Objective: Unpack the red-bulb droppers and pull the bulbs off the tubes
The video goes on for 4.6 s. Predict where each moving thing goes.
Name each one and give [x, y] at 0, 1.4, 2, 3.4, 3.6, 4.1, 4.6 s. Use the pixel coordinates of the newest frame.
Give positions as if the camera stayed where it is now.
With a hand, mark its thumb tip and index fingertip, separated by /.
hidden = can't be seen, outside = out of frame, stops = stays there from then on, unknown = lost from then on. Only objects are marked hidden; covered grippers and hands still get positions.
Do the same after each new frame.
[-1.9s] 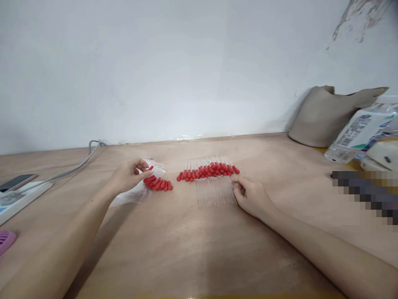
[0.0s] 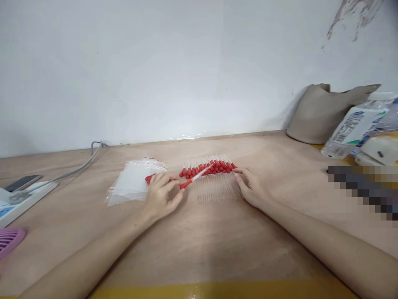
red rubber bulb: [185, 184] hidden [201, 208] [155, 178] [153, 178] hidden hidden
clear dropper tube: [201, 173] [207, 202] [209, 207] [231, 183] [230, 186] hidden hidden
red rubber bulb: hidden [182, 174] [182, 174] [182, 174] [182, 174] [183, 171] [187, 181]
left hand: [181, 189]/[183, 185] [204, 205]/[210, 198] [201, 209]/[205, 206] [167, 181]/[161, 181] [164, 175]/[160, 176] [184, 173]/[179, 174] [185, 166]/[179, 176]
right hand: [237, 175]/[233, 173] [210, 204]/[206, 203] [215, 209]/[211, 207] [230, 185]/[231, 184] [231, 184]/[231, 182] stops

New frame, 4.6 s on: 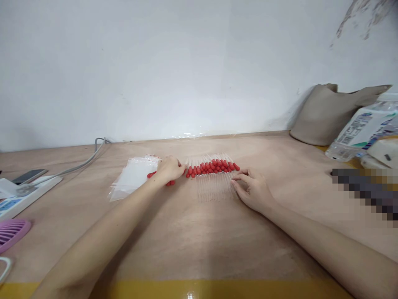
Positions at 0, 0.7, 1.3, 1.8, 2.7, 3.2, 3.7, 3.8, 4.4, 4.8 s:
red rubber bulb: [188, 179] [195, 197] hidden hidden [156, 165] hidden hidden hidden hidden hidden
clear dropper tube: hidden [208, 194] [205, 199] [206, 202] [241, 175] [240, 177] [236, 186] hidden hidden hidden
red rubber bulb: hidden [183, 172] [183, 172] [183, 172] [183, 172] [183, 172] [183, 172] [183, 172] [180, 166] [177, 162]
clear dropper tube: hidden [188, 163] [188, 163] [188, 163] [188, 163] [188, 163] [188, 163] [188, 163] [186, 157] [185, 153]
left hand: [187, 164]/[180, 174] [190, 200]/[190, 198] [202, 202]/[206, 196] [201, 204]/[205, 201] [158, 168]/[161, 163] [174, 175]/[171, 176] [177, 174]/[174, 175] [177, 172]/[176, 173] [184, 170]/[180, 175] [178, 165]/[175, 167]
right hand: [235, 182]/[233, 181] [213, 201]/[208, 188] [210, 203]/[205, 195] [211, 206]/[208, 203] [243, 178]/[239, 175] [247, 180]/[242, 177] [239, 182]/[238, 185] [239, 182]/[237, 185] [237, 182]/[236, 175] [238, 180]/[236, 169]

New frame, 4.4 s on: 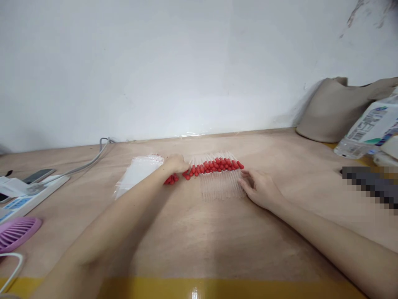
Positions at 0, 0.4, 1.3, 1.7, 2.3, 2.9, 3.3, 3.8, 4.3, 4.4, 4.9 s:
red rubber bulb: [183, 165] [180, 161] [201, 197] hidden hidden [204, 206] [190, 186] [176, 166] hidden hidden hidden
clear dropper tube: [190, 155] [189, 151] [210, 195] [210, 198] [211, 203] [212, 205] [227, 188] [247, 171] [246, 174] [245, 174] [243, 181]
left hand: [187, 169]/[184, 173] [181, 164]/[178, 166] [205, 201]/[207, 191] [207, 202]/[212, 194] [207, 206]/[211, 201] [205, 208]/[209, 204] [189, 197]/[194, 194] [175, 167]/[180, 163] [185, 173]/[180, 176] [188, 174]/[183, 174] [186, 178]/[186, 177]
right hand: [241, 180]/[240, 173] [242, 178]/[240, 167] [215, 198]/[209, 194] [213, 201]/[208, 197] [215, 206]/[211, 204] [220, 208]/[214, 205] [236, 194]/[227, 190] [253, 176]/[247, 171] [254, 178]/[248, 175] [251, 179]/[245, 175] [248, 181]/[242, 177]

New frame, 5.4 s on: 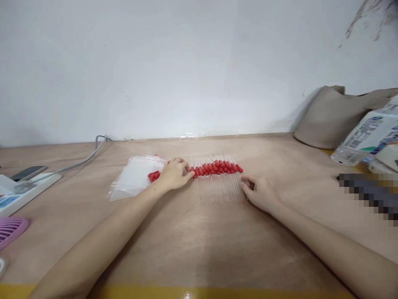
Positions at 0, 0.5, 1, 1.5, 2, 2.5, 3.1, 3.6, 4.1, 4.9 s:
red rubber bulb: [190, 170] [189, 166] [198, 200] [199, 205] [200, 210] [202, 215] [169, 171] hidden hidden hidden
clear dropper tube: hidden [195, 157] [211, 198] [209, 203] [208, 210] [211, 215] [227, 180] hidden hidden hidden
red rubber bulb: hidden hidden [186, 174] [186, 174] [186, 174] [186, 174] [186, 174] [186, 174] [186, 172] [195, 196]
clear dropper tube: hidden hidden [189, 164] [189, 164] [189, 164] [189, 164] [189, 164] [189, 164] [190, 163] [208, 196]
left hand: [192, 172]/[188, 173] [187, 169]/[186, 171] [188, 203]/[194, 201] [204, 208]/[210, 200] [204, 213]/[209, 208] [200, 216]/[206, 212] [171, 173]/[173, 170] [179, 183]/[178, 177] [190, 175]/[182, 176] [193, 199]/[191, 199]
right hand: [244, 184]/[241, 183] [243, 179]/[242, 176] [219, 206]/[213, 191] [213, 205]/[210, 203] [213, 212]/[208, 210] [225, 215]/[217, 211] [230, 182]/[226, 184] [220, 193]/[219, 189] [217, 203]/[217, 185] [217, 205]/[212, 186]

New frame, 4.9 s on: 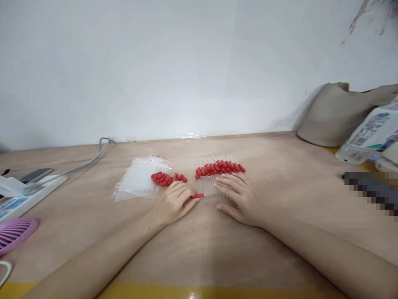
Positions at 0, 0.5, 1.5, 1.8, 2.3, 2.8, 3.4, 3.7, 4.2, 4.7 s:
red rubber bulb: [198, 196] [196, 198] [193, 203] [174, 167] [170, 174] hidden hidden hidden hidden hidden
clear dropper tube: [211, 195] [211, 200] [221, 196] [224, 184] [224, 180] hidden hidden hidden hidden hidden
left hand: [197, 199]/[195, 199] [208, 205]/[211, 194] [197, 204]/[201, 200] [174, 172]/[181, 164] [175, 174]/[174, 176] [178, 180]/[181, 180] [180, 183]/[179, 176] [183, 180]/[184, 177] [207, 174]/[200, 172] [189, 177]/[191, 178]
right hand: [220, 205]/[215, 185] [218, 202]/[212, 199] [231, 202]/[223, 198] [233, 190]/[225, 182] [231, 183]/[225, 181] [220, 194]/[219, 185] [224, 206]/[219, 185] [225, 199]/[219, 187] [229, 193]/[219, 185] [237, 179]/[240, 166]

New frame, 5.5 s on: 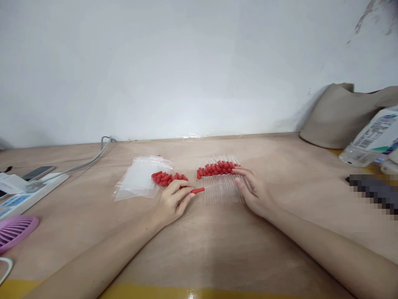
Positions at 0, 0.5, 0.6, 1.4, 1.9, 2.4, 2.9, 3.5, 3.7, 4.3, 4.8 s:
red rubber bulb: [198, 190] [201, 199] [202, 200] [204, 211] [157, 159] [151, 167] hidden hidden hidden hidden hidden
clear dropper tube: [213, 186] [211, 199] [214, 201] [212, 211] [220, 185] [200, 184] hidden hidden hidden hidden hidden
red-bulb dropper: hidden hidden hidden hidden [199, 174] [199, 174] [199, 174] [199, 174] [200, 171] [198, 159] [210, 199]
left hand: [191, 195]/[196, 190] [204, 205]/[209, 191] [207, 206]/[212, 197] [207, 214]/[208, 208] [161, 163]/[164, 161] [162, 166]/[157, 170] [159, 161]/[156, 165] [186, 175]/[184, 175] [200, 174]/[197, 174] [193, 168]/[192, 171] [194, 201]/[198, 197]
right hand: [236, 182]/[231, 172] [220, 201]/[215, 198] [218, 203]/[214, 199] [221, 213]/[215, 210] [230, 192]/[221, 183] [201, 187]/[200, 190] [188, 204]/[199, 197] [198, 202]/[203, 199] [219, 206]/[221, 207] [231, 196]/[226, 190] [220, 203]/[215, 195]

